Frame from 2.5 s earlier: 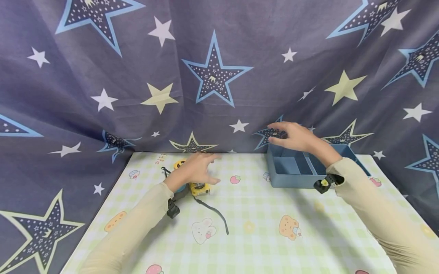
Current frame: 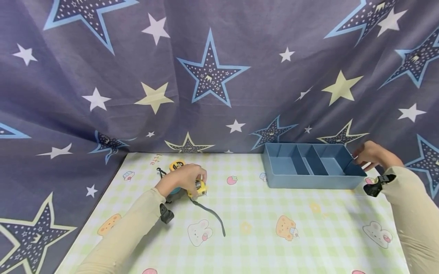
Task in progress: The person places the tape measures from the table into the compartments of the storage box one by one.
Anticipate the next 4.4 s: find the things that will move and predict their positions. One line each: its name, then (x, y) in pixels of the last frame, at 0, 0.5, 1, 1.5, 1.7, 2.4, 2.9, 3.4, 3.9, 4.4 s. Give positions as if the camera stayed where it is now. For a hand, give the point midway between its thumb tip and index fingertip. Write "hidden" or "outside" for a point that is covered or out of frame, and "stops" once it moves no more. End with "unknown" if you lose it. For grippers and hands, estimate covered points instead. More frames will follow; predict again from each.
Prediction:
blue storage box with compartments: (313, 167) (308, 166) (304, 166) (300, 166) (296, 167) (278, 167) (269, 169) (265, 170) stops

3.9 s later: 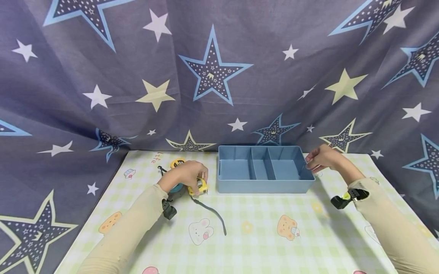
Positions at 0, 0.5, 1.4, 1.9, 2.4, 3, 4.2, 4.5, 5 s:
yellow tape measure with black strap: (200, 186) (200, 186) (200, 186) (200, 186) (200, 182) (200, 170) (212, 145) (219, 138) (230, 133)
left hand: (196, 188) (196, 188) (197, 188) (197, 187) (198, 185) (198, 173) (210, 150) (216, 144) (228, 138)

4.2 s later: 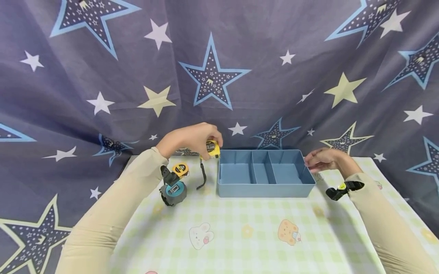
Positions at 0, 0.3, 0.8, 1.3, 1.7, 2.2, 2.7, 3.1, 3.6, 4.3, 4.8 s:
yellow tape measure with black strap: (212, 149) (219, 142) (230, 137) (238, 131) (239, 125) (251, 120) (269, 117) (284, 108) (294, 113) (304, 122) (301, 134)
left hand: (210, 154) (216, 147) (227, 142) (235, 136) (237, 131) (249, 126) (267, 122) (282, 114) (292, 118) (301, 127) (298, 137)

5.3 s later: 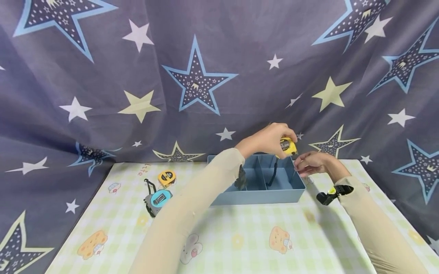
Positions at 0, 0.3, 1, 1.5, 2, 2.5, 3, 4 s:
yellow tape measure with black strap: (287, 147) (284, 150) (283, 154) (285, 156) (286, 159) (287, 162) (286, 167) (281, 173)
left hand: (284, 149) (281, 152) (281, 155) (282, 157) (282, 158) (283, 164) (283, 167) (278, 172)

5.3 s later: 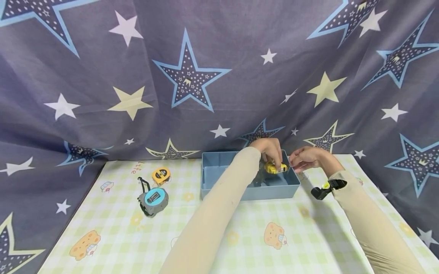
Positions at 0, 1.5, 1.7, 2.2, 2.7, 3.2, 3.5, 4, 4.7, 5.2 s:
yellow tape measure with black strap: (276, 167) (272, 176) stops
left hand: (274, 167) (267, 173) (267, 174) (269, 173) (268, 171) (256, 159) (232, 149) (191, 144) (164, 155) (162, 161)

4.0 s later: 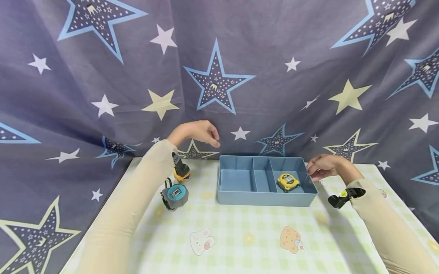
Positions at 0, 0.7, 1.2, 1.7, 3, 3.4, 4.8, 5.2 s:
left hand: (212, 144) (187, 154) (184, 159) (183, 165) (184, 174) (183, 172) unknown

